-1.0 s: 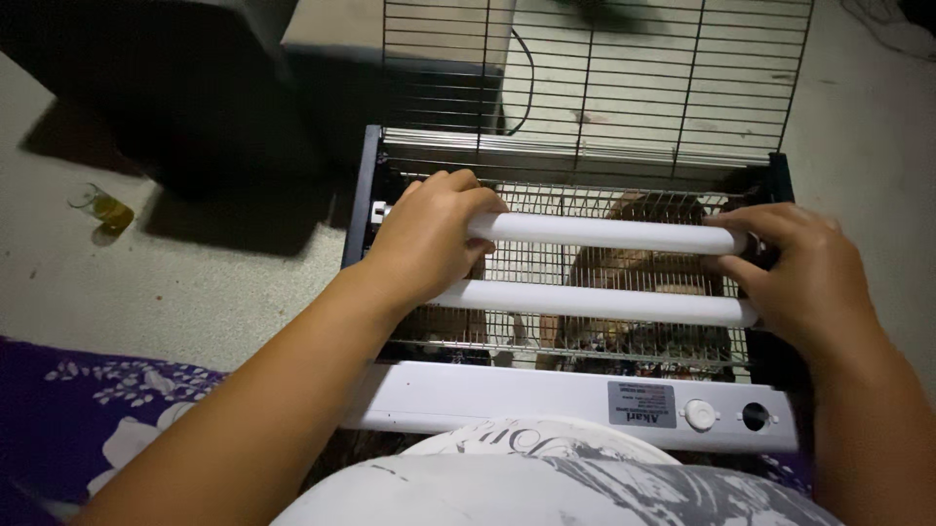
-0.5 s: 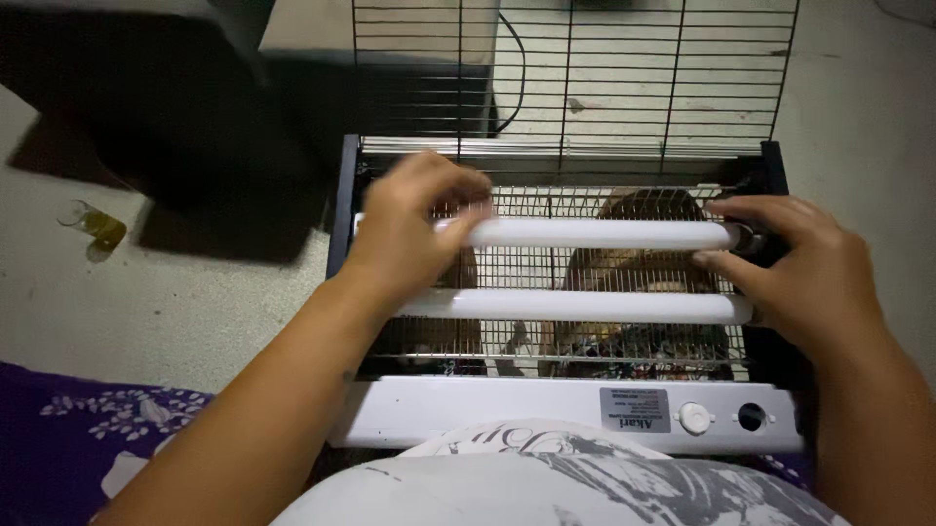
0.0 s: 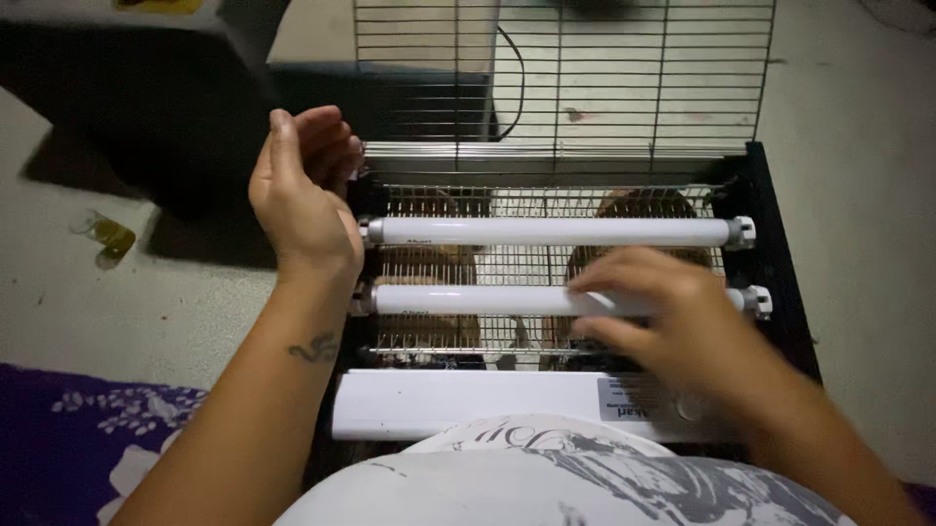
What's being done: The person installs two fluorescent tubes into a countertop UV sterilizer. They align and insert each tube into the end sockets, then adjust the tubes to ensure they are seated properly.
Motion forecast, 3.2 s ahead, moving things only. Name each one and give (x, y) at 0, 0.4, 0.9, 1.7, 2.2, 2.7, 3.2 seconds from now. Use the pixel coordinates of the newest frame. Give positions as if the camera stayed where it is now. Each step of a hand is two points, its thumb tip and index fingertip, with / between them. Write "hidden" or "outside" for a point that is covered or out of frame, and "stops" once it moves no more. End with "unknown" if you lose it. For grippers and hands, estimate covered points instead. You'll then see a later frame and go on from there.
left hand: (277, 117)/(332, 120) (365, 263)/(364, 241) (365, 312)/(375, 263) (366, 310)/(371, 260) (365, 303)/(374, 264) (365, 309)/(375, 267) (364, 313)/(372, 266)
right hand: (579, 329)/(571, 286) (510, 318)/(504, 273) (493, 318)/(489, 276) (498, 319)/(493, 274) (501, 321)/(500, 277) (418, 323)/(412, 276) (391, 319)/(394, 275)

